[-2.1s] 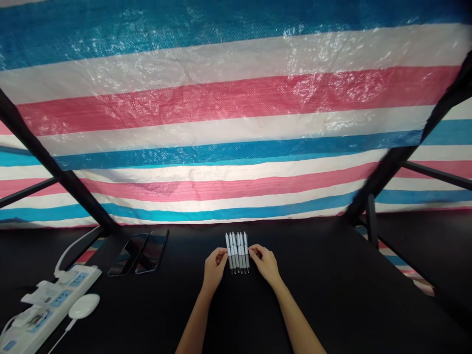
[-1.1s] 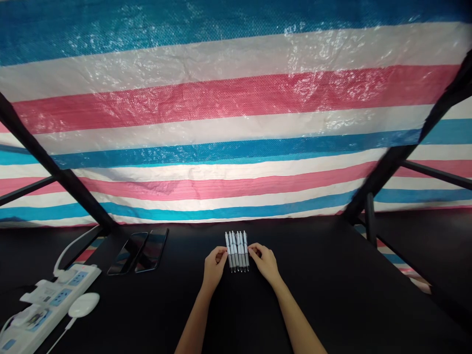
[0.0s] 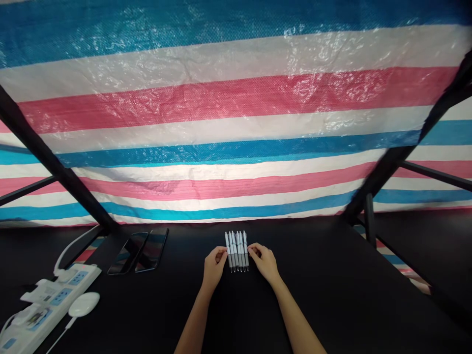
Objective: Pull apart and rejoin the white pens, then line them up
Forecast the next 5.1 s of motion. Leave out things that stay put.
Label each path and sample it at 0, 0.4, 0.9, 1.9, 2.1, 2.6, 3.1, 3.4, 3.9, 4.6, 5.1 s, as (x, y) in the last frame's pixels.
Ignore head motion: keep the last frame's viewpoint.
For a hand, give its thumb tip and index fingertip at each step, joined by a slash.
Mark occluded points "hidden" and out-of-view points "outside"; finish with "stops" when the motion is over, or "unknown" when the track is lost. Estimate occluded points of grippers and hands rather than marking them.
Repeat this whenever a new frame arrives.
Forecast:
white retractable pen: (229, 252) (229, 252) (229, 252) (229, 252) (229, 251) (233, 250) (241, 251) (239, 251) (232, 252) (221, 247) (235, 247)
left hand: (227, 251)/(229, 251) (227, 251)/(229, 252) (228, 251)/(229, 251) (230, 256)/(230, 251) (229, 255)/(230, 251) (235, 255)/(239, 250) (243, 254)/(245, 249) (240, 254)/(242, 245) (236, 253)/(237, 256) (231, 248)/(220, 239) (221, 243)/(221, 236)
right hand: (250, 248)/(247, 251) (250, 248)/(247, 251) (250, 248)/(247, 251) (250, 248)/(247, 251) (250, 248)/(247, 251) (253, 245)/(250, 246) (255, 244)/(253, 241) (245, 252)/(242, 246) (244, 254)/(242, 246) (243, 254)/(238, 246) (253, 246)/(246, 250)

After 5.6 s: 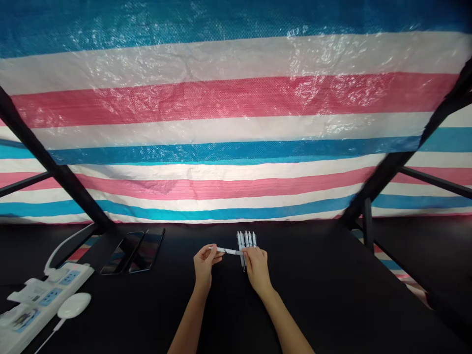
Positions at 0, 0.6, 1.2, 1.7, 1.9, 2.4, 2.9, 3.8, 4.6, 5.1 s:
left hand: (217, 245)/(216, 245) (219, 246)/(218, 245) (218, 245)/(217, 244) (218, 245)/(218, 244) (218, 245)/(218, 244) (218, 245)/(217, 243) (209, 243)/(209, 244) (204, 244)/(204, 243) (218, 244)/(217, 244) (219, 245)/(218, 244)
right hand: (246, 251)/(239, 253) (248, 250)/(245, 257) (246, 253)/(245, 249) (245, 255)/(245, 248) (248, 251)/(244, 254) (247, 251)/(243, 254) (248, 251)/(246, 250) (258, 247)/(255, 245) (247, 251)/(245, 250) (246, 251)/(245, 254)

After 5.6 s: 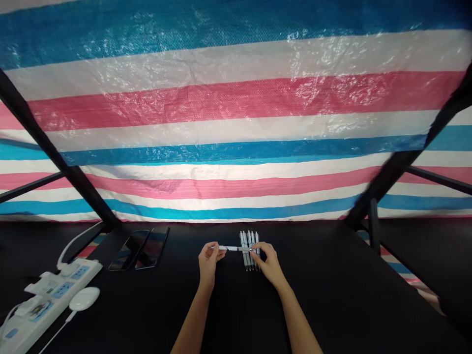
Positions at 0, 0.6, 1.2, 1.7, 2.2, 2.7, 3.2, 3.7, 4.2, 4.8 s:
white retractable pen: (233, 248) (233, 250) (233, 250) (233, 251) (236, 250) (225, 257) (228, 268) (215, 268) stops
left hand: (219, 243)/(218, 244) (219, 243)/(219, 244) (220, 243)/(219, 244) (220, 243)/(219, 244) (224, 245)/(220, 237) (212, 242)/(211, 236) (218, 243)/(221, 238) (213, 240)/(213, 232) (215, 241)/(219, 240) (215, 241)/(217, 235)
right hand: (252, 250)/(251, 250) (251, 249)/(249, 255) (250, 250)/(249, 251) (250, 249)/(250, 261) (255, 245)/(260, 266) (253, 247)/(252, 254) (255, 245)/(254, 254) stops

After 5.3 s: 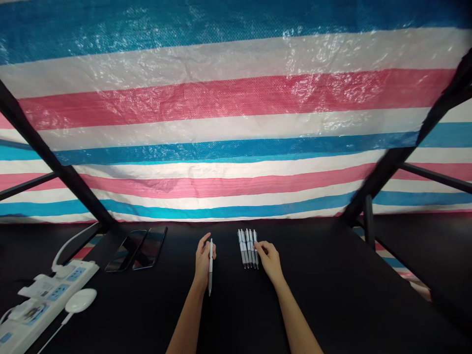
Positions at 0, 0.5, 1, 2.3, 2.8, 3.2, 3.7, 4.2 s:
white retractable pen: (211, 266) (202, 248) (206, 254) (207, 245) stops
left hand: (210, 239)/(211, 233) (209, 247)/(201, 232) (206, 243)/(206, 235) (215, 246)/(218, 237) (223, 249)/(227, 246) (224, 250)/(227, 248) (223, 250)/(224, 245) (219, 246)/(221, 243)
right hand: (256, 241)/(254, 250) (257, 242)/(254, 250) (250, 247)/(252, 253) (246, 248)/(246, 252) (253, 242)/(249, 249) unknown

